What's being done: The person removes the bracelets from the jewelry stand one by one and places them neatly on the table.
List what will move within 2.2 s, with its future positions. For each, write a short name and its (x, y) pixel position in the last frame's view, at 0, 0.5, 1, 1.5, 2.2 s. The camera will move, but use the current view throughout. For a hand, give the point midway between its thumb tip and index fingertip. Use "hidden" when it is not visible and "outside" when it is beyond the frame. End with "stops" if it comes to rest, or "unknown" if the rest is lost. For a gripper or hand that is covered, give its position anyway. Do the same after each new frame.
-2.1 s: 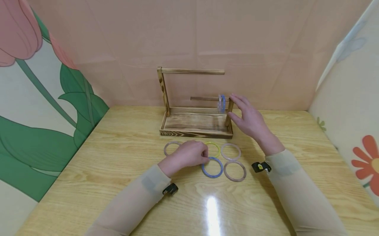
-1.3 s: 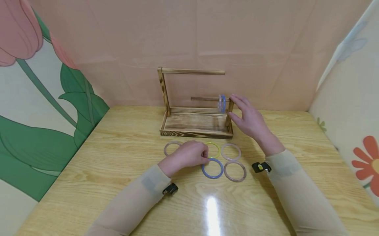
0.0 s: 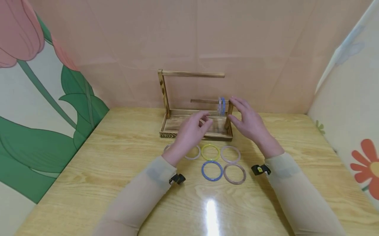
left hand: (219, 118) (221, 109) (225, 108) (229, 108) unknown

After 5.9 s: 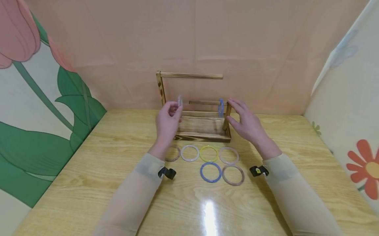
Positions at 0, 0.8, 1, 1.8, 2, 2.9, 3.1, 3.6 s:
pale pink translucent bracelet: (180, 104) (182, 110) (183, 115) (190, 135) (191, 138) (190, 163) (190, 166) (189, 169)
left hand: (188, 106) (188, 112) (187, 115) (193, 132) (194, 135) (197, 155) (196, 158) (195, 161)

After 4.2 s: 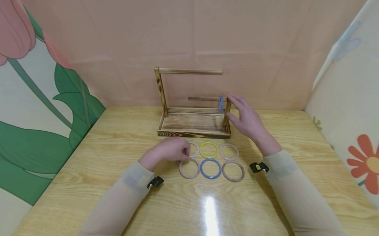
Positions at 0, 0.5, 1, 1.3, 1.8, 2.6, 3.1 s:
left hand: (195, 160) (194, 160) (194, 159) (195, 158) (197, 159) (199, 150) (204, 134)

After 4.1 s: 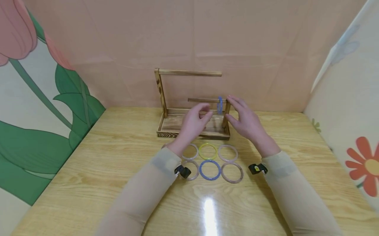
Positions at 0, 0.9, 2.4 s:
left hand: (219, 109) (227, 107) (228, 109)

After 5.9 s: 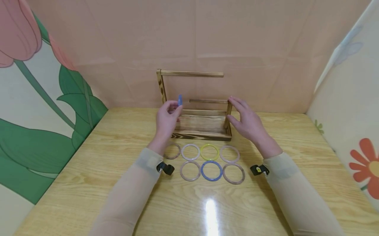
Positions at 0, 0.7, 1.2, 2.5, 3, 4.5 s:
blue bracelet: (180, 104) (177, 110) (178, 115) (177, 141) (172, 152) (170, 167)
left hand: (188, 106) (182, 111) (180, 116) (179, 137) (174, 147) (173, 162)

